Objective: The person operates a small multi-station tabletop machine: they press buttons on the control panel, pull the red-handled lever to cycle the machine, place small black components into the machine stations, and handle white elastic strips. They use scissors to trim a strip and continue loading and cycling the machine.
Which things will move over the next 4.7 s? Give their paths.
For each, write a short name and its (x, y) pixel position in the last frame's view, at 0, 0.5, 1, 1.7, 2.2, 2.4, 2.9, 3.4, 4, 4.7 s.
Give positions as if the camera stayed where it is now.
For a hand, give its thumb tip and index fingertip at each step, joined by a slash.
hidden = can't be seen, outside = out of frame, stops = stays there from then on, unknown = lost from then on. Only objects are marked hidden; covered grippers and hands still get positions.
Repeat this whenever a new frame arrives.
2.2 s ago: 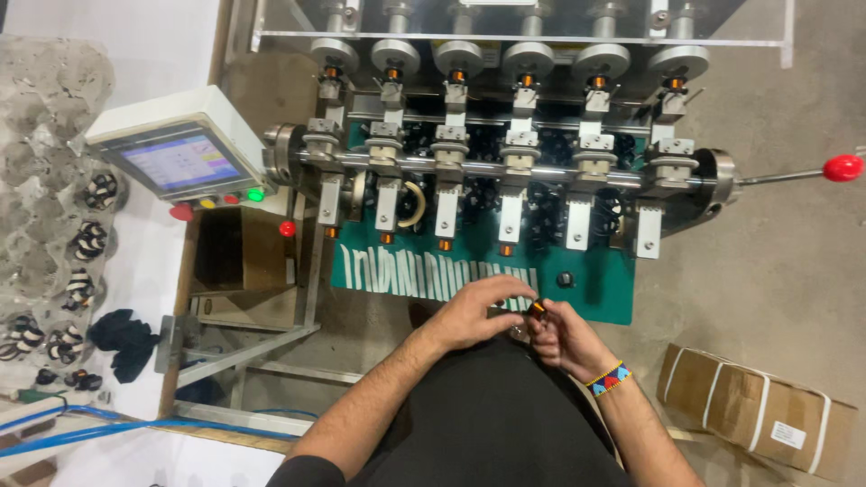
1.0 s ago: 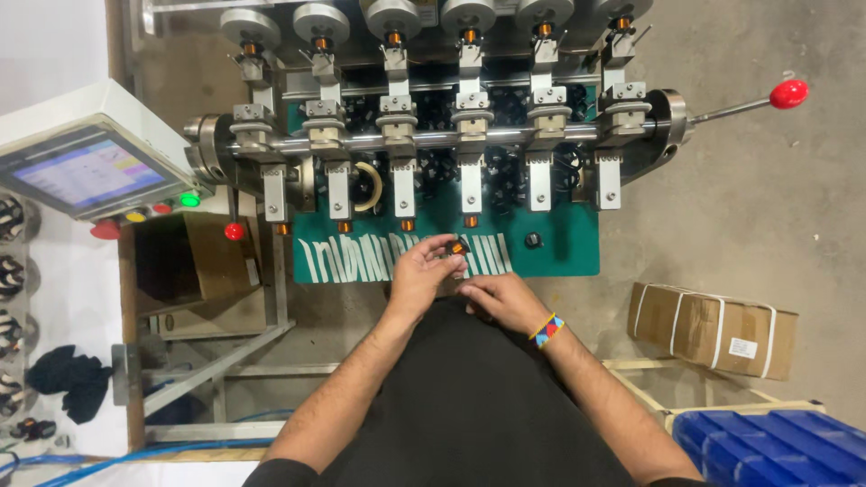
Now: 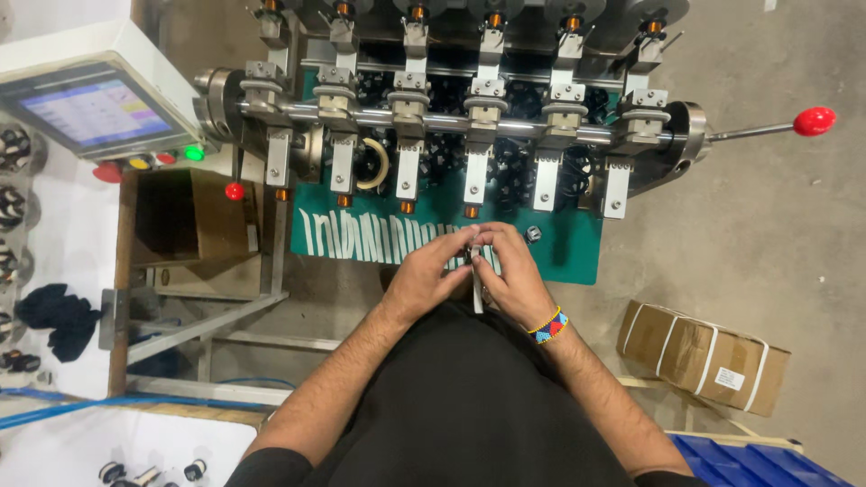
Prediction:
copper-wound black bobbin: (472, 253) (423, 252) (398, 257) (444, 273) (527, 272) (558, 263) (544, 236) stops
copper-wound black bobbin: (471, 211) (471, 211) (471, 211) (471, 211) (471, 211) (471, 211) (471, 211) (471, 211) (469, 220) (498, 239)
white tape strip: (476, 287) (435, 266) (410, 258) (453, 276) (524, 272) hidden hidden hidden hidden hidden
left hand: (467, 272)/(472, 231) (415, 260)/(427, 244) (396, 275)/(410, 239) (448, 287)/(459, 257) (499, 251)/(481, 240) (486, 183)/(469, 164) (428, 216)/(425, 211) (435, 218)/(442, 212) (466, 257)/(463, 265) (492, 256)/(490, 228)
right hand: (475, 258)/(475, 239) (448, 281)/(447, 279) (432, 264)/(435, 251) (459, 270)/(461, 263) (530, 278)/(533, 270) (551, 260)/(559, 249) (509, 254)/(511, 240) (480, 269)/(485, 257) (485, 210)/(469, 218) (513, 240)/(503, 270)

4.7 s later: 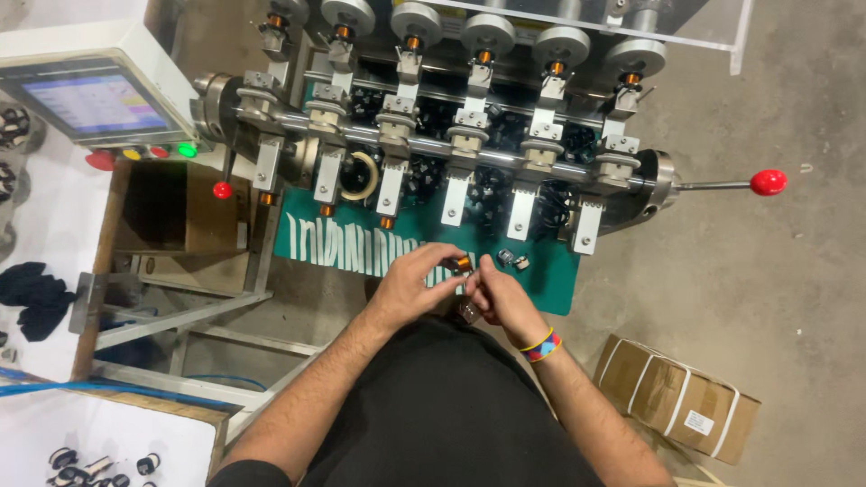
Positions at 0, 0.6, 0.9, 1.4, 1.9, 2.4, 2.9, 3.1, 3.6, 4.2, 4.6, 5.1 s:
copper-wound black bobbin: (461, 264) (456, 266) (427, 257) (367, 260) (407, 259) (456, 279) (416, 288) (389, 298) (368, 291) (369, 286) (361, 294) (345, 296)
white tape strip: hidden hidden hidden (479, 277) (419, 299) (465, 283) (421, 292) (399, 300) hidden hidden hidden hidden
left hand: (460, 279)/(461, 252) (455, 283)/(459, 257) (427, 268)/(431, 246) (372, 273)/(378, 252) (416, 274)/(417, 243) (454, 287)/(460, 261) (405, 282)/(424, 279) (387, 294)/(405, 282) (375, 306)/(396, 266) (377, 305)/(398, 255) (361, 311)/(384, 260) (353, 311)/(375, 283)
right hand: (484, 265)/(473, 294) (466, 288)/(464, 294) (427, 305)/(421, 313) (481, 269)/(488, 258) (437, 292)/(441, 281) (467, 301)/(471, 286) (435, 287)/(433, 280) (423, 277)/(429, 262) (397, 295)/(409, 272) (393, 297)/(393, 290) (390, 302)/(401, 279) (369, 298)/(374, 294)

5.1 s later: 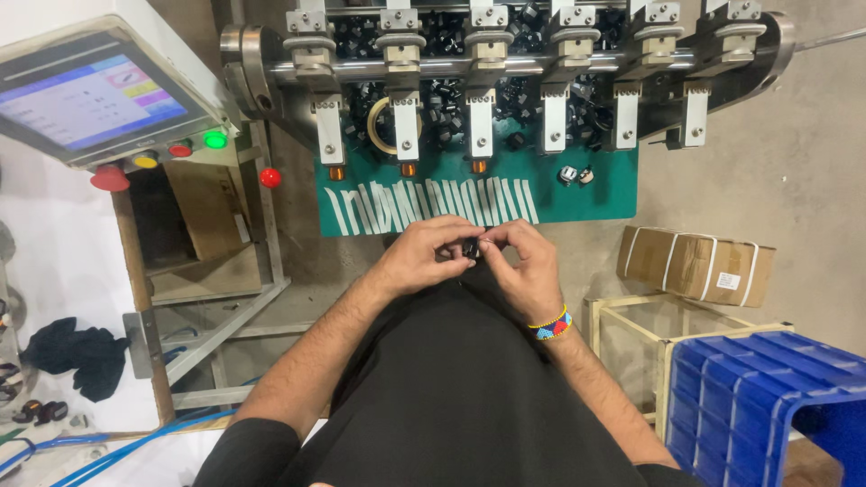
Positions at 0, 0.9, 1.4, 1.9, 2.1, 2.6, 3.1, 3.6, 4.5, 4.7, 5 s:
copper-wound black bobbin: (471, 248) (529, 224) (587, 196) (577, 178) (587, 175) stops
copper-wound black bobbin: (479, 165) (479, 165) (479, 165) (479, 165) (479, 165) (467, 240) (472, 241) (488, 186) (520, 210) (499, 216) (485, 233)
white tape strip: (529, 200) (529, 200) (529, 200) (529, 200) (529, 200) (529, 200) (529, 200) (529, 200) (529, 243) (505, 227) (483, 237)
left hand: (466, 262)/(482, 227) (517, 215)/(517, 220) (490, 128)/(473, 117) (420, 177)/(418, 176) (455, 180)/(458, 182) (455, 255)/(467, 221) (458, 245)/(469, 222) (487, 198)/(479, 175) (515, 229)/(522, 192) (495, 228)/(497, 199) (469, 233)/(481, 224)
right hand: (485, 243)/(488, 238) (536, 234)/(538, 218) (582, 199)/(589, 192) (560, 195)/(568, 181) (508, 187)/(493, 177) (479, 216)/(479, 252) (491, 232)/(490, 233) (513, 224)/(508, 215) (523, 212)/(524, 188) (512, 242)/(507, 232) (507, 239)/(505, 233)

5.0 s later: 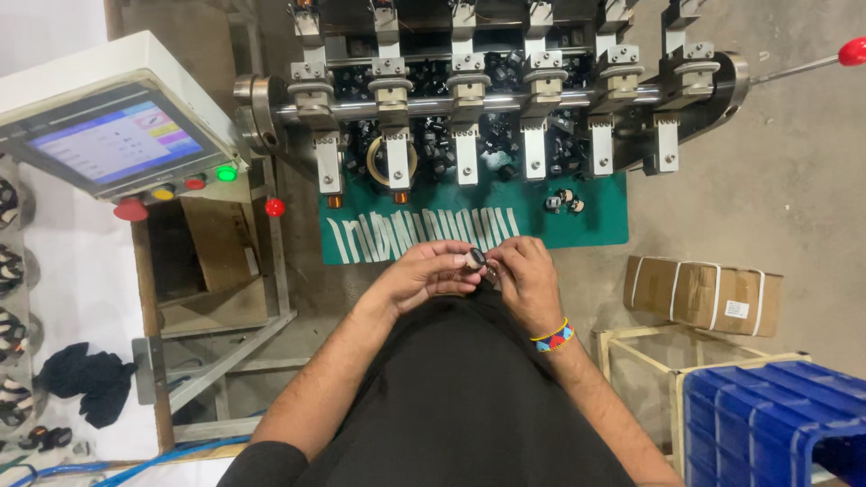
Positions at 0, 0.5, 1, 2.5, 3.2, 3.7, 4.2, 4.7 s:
copper-wound black bobbin: (475, 258) (452, 264) (480, 240) (561, 215) stops
copper-wound black bobbin: (401, 196) (401, 196) (401, 196) (415, 268) (459, 227) (511, 220) (464, 235) (464, 239)
white tape strip: (513, 222) (513, 222) (513, 222) (513, 222) (513, 222) (513, 222) (513, 222) (469, 272)
left hand: (458, 258)/(471, 250) (443, 280)/(455, 228) (484, 248)/(480, 238) (407, 284)/(415, 256) (463, 243)/(464, 220) (509, 231)/(502, 209) (467, 247)/(457, 225) (458, 257)/(463, 220)
right hand: (494, 262)/(492, 257) (472, 263)/(471, 249) (501, 256)/(491, 236) (426, 247)/(434, 284) (480, 263)/(479, 276) (512, 253)/(508, 265) (508, 211)/(506, 207) (467, 241)/(468, 224)

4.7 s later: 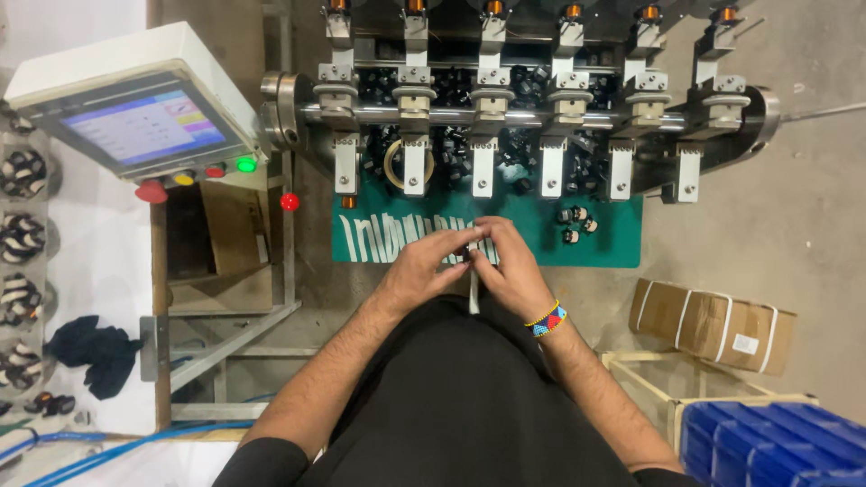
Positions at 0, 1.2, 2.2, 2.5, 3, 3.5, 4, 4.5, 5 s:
copper-wound black bobbin: (472, 250) (492, 260) (544, 234) (557, 227) stops
copper-wound black bobbin: (348, 202) (348, 202) (348, 202) (348, 202) (366, 238) (455, 256) (526, 268) (516, 228) (457, 252)
white tape strip: (474, 284) (498, 262) hidden hidden hidden hidden hidden hidden hidden
left hand: (464, 268)/(473, 231) (492, 275)/(502, 234) (349, 165)/(337, 156) (319, 201)/(323, 200) (362, 250)/(360, 231) (442, 273)/(462, 247) (501, 269)/(508, 246) (501, 244)/(493, 220) (457, 265)/(449, 239)
right hand: (475, 252)/(478, 236) (506, 252)/(506, 249) (522, 233)/(525, 217) (433, 238)/(431, 225) (389, 228)/(388, 256) (473, 240)/(470, 280) (529, 246)/(526, 252) (508, 270)/(504, 263) (508, 236)/(512, 234)

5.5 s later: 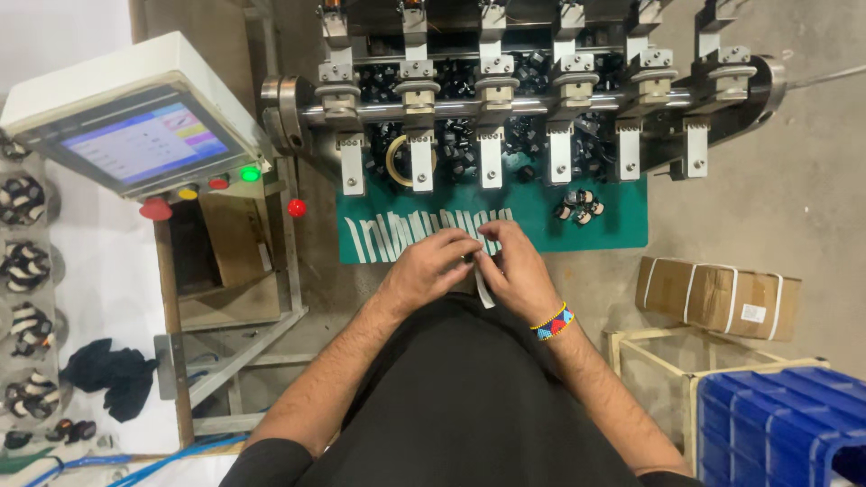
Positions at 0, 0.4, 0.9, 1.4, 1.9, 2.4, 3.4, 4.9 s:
copper-wound black bobbin: (475, 252) (467, 251) (497, 245) (550, 256) (587, 246) hidden hidden hidden
white tape strip: (483, 284) (472, 259) (502, 243) hidden hidden hidden hidden hidden
handful of empty black bobbins: hidden hidden hidden hidden hidden hidden (495, 219) (529, 245)
left hand: (466, 267)/(475, 238) (455, 252)/(466, 241) (492, 262)/(503, 226) (551, 264)/(548, 250) (539, 221)/(512, 190) (521, 191)/(515, 147) (494, 185)/(514, 199) (540, 221)/(543, 234)
right hand: (481, 256)/(488, 232) (489, 269)/(489, 265) (517, 243)/(507, 237) (572, 256)/(568, 242) (584, 248)/(588, 237) (584, 311)/(584, 308) (561, 294)/(560, 290) (542, 235)/(560, 211)

